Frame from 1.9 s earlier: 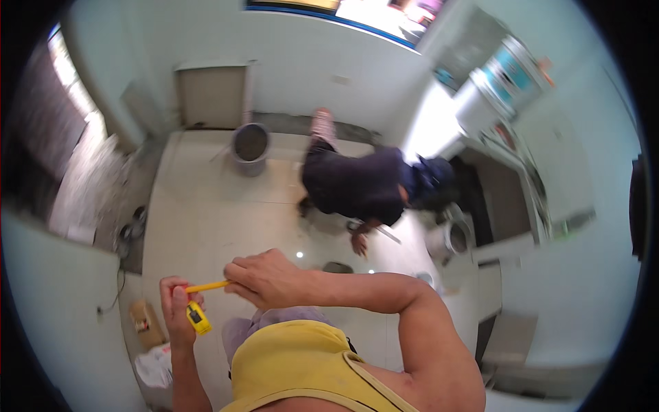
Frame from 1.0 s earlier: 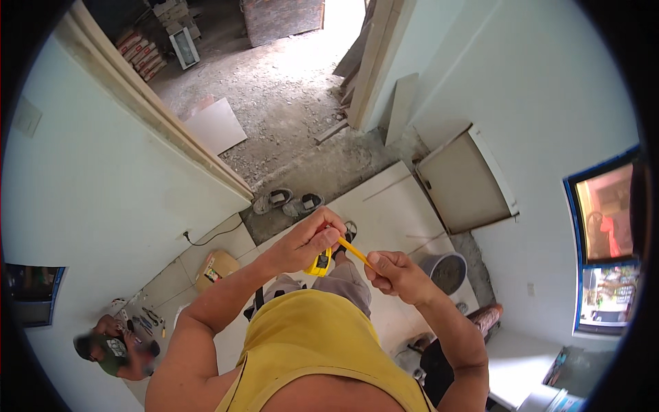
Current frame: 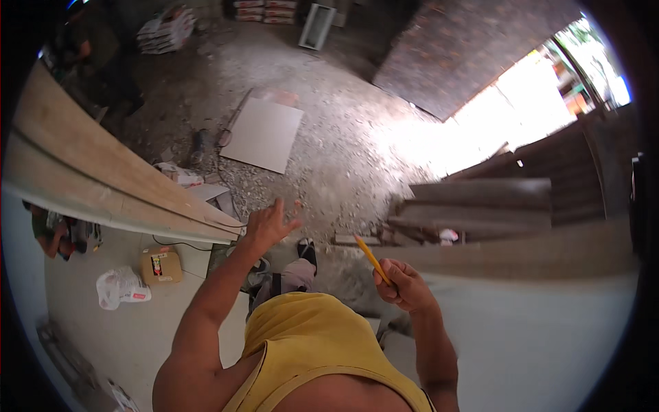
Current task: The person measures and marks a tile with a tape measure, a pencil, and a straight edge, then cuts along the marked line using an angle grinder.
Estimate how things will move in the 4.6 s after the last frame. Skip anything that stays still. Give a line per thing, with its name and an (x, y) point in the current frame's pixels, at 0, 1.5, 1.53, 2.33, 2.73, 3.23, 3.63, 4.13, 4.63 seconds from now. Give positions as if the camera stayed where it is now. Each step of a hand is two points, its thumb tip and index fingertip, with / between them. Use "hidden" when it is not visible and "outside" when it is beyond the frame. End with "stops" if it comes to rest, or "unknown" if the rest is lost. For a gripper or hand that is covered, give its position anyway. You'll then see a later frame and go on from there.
yellow tape measure: hidden (335, 112) (337, 105) (362, 83) (350, 71) (336, 60) (326, 52) (335, 47) (289, 88)
yellow pencil: (374, 262) (344, 66) (340, 67) (365, 81) (349, 67) (325, 54) (307, 45) (277, 38) (275, 99)
left hand: (295, 224)/(279, 204) (330, 97)/(332, 107) (331, 91)/(335, 99) (358, 78)/(357, 81) (345, 64)/(345, 66) (317, 44)/(315, 47) (317, 49)/(314, 54) (323, 43)/(318, 48) (274, 88)/(274, 106)
right hand: (388, 258)/(380, 281) (347, 67)/(344, 70) (345, 68)/(341, 70) (369, 82)/(370, 85) (355, 67)/(358, 69) (324, 48)/(326, 51) (312, 42)/(309, 42) (284, 39)/(284, 40) (280, 93)/(283, 97)

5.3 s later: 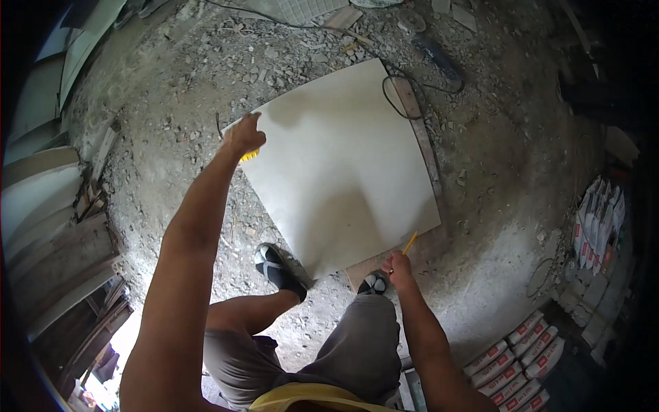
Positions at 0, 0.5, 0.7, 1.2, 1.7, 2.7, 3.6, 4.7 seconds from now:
yellow tape measure: (249, 153) (247, 131) (238, 131) (246, 129) (248, 130) (332, 267) (239, 168) (263, 139)
yellow pencil: (408, 245) (402, 247) (404, 242) (387, 243) (383, 250) (347, 227) (381, 85) (374, 92)
large square cream tile: (336, 169) (333, 169) (327, 171) (321, 170) (318, 175) stops
left hand: (256, 135)/(256, 114) (255, 116)/(254, 109) (249, 116)/(246, 114) (251, 111)/(250, 105) (254, 113)/(253, 109) (361, 248)/(344, 210) (253, 145)/(252, 146) (267, 117)/(261, 117)
right hand: (391, 249)/(388, 253) (383, 243)/(379, 247) (387, 242)/(383, 243) (373, 251)/(369, 255) (369, 257)/(365, 260) (349, 245)/(342, 243) (376, 95)/(380, 92) (361, 86)/(354, 84)

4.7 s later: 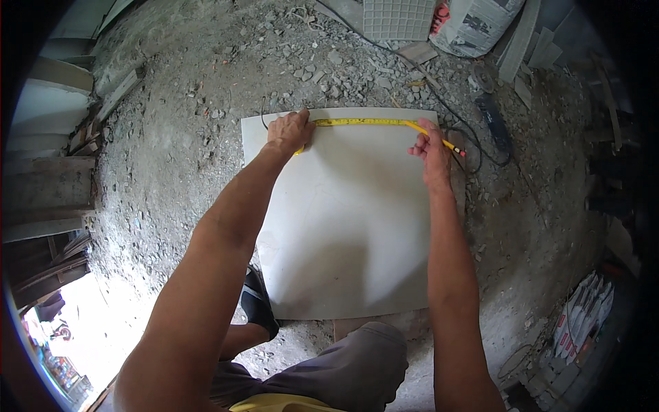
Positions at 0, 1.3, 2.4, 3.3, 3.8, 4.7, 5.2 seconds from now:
yellow pencil: (438, 139) (381, 113) (388, 118) (418, 114) (418, 115) (385, 108) (381, 108)
right hand: (428, 127)/(419, 123) (362, 109)/(361, 112) (373, 108)/(371, 106) (405, 101)/(403, 99) (402, 102)/(400, 101) (365, 104)/(363, 105) (363, 105)/(360, 108)

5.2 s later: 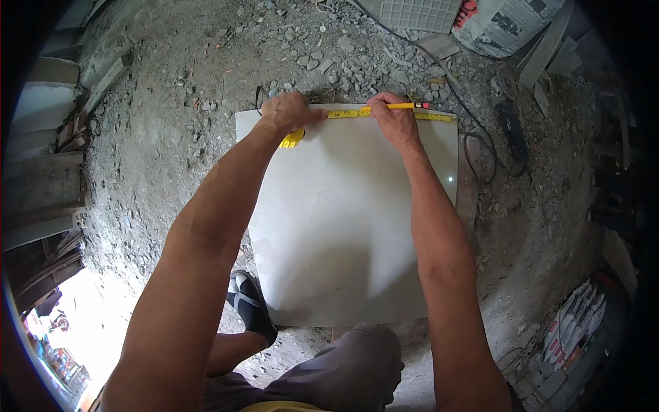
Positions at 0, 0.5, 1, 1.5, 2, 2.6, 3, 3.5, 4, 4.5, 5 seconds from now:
yellow tape measure: (291, 138) (292, 139) (292, 139) (293, 139) (293, 140) (292, 139) (297, 139) (282, 193) (293, 270) (297, 269) (298, 269)
yellow pencil: (396, 106) (396, 106) (394, 109) (395, 105) (391, 102) (389, 103) (400, 104) (442, 296) (448, 283) (466, 274) (457, 257)
left hand: (329, 116)/(302, 113) (328, 116)/(304, 115) (328, 116)/(304, 115) (328, 117)/(305, 116) (328, 116)/(304, 116) (327, 116)/(303, 115) (329, 116)/(305, 113) (323, 182)/(304, 177) (325, 250)/(302, 251) (326, 251)/(305, 248) (327, 250)/(306, 247)
right hand: (376, 101)/(372, 104) (374, 101)/(372, 103) (373, 102)/(370, 104) (373, 101)/(371, 103) (370, 100)/(370, 101) (370, 99)/(367, 100) (381, 98)/(380, 100) (440, 279)/(431, 275) (442, 269)/(434, 266) (463, 256)/(460, 247) (451, 243)/(453, 235)

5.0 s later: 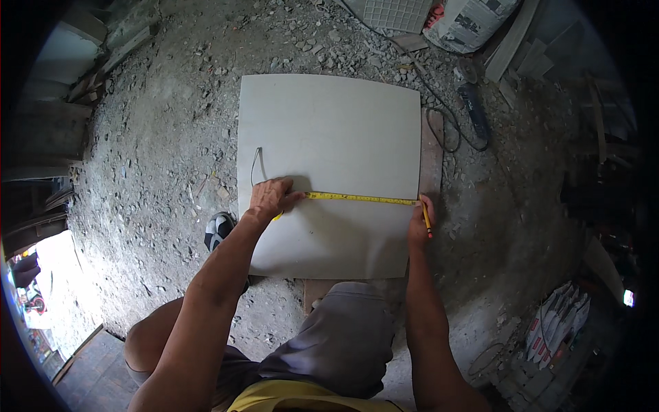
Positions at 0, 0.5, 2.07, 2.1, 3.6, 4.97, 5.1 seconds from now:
yellow tape measure: (276, 213) (277, 216) (280, 216) (280, 216) (284, 221) outside outside
yellow pencil: (426, 217) hidden (359, 202) (360, 202) (356, 197) outside hidden
left hand: (304, 195)/(285, 194) (305, 196)/(287, 195) (307, 195)/(288, 196) (307, 196)/(288, 196) (310, 202)/(293, 203) outside outside

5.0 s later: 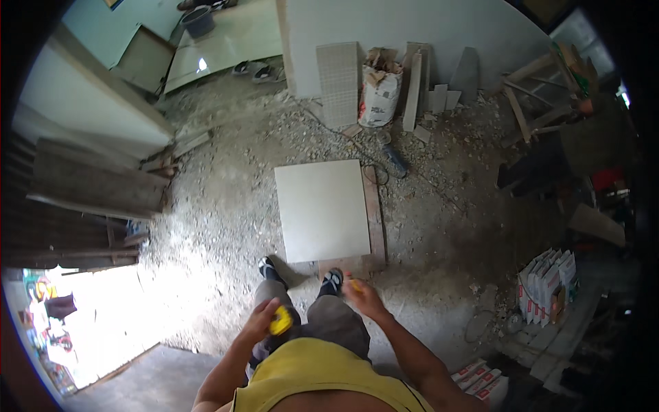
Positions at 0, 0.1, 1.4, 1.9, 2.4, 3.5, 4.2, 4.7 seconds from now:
yellow tape measure: (280, 320) (320, 317) (472, 289) (485, 278) (475, 260) hidden hidden hidden
yellow pencil: (355, 284) (329, 292) (475, 277) (489, 257) (477, 246) (431, 69) (422, 67) (431, 77)
left hand: (276, 300)/(281, 305) (312, 301)/(316, 298) (467, 282)/(459, 278) (479, 289)/(476, 285) (464, 252)/(459, 248) (466, 183)/(463, 190) (462, 186)/(457, 190) (463, 187)/(458, 190)
right hand: (346, 287)/(346, 286) (326, 299)/(325, 296) (469, 284)/(463, 285) (482, 267)/(479, 266) (478, 255)/(469, 254) (419, 73)/(427, 73) (408, 69)/(420, 71) (419, 77)/(425, 78)

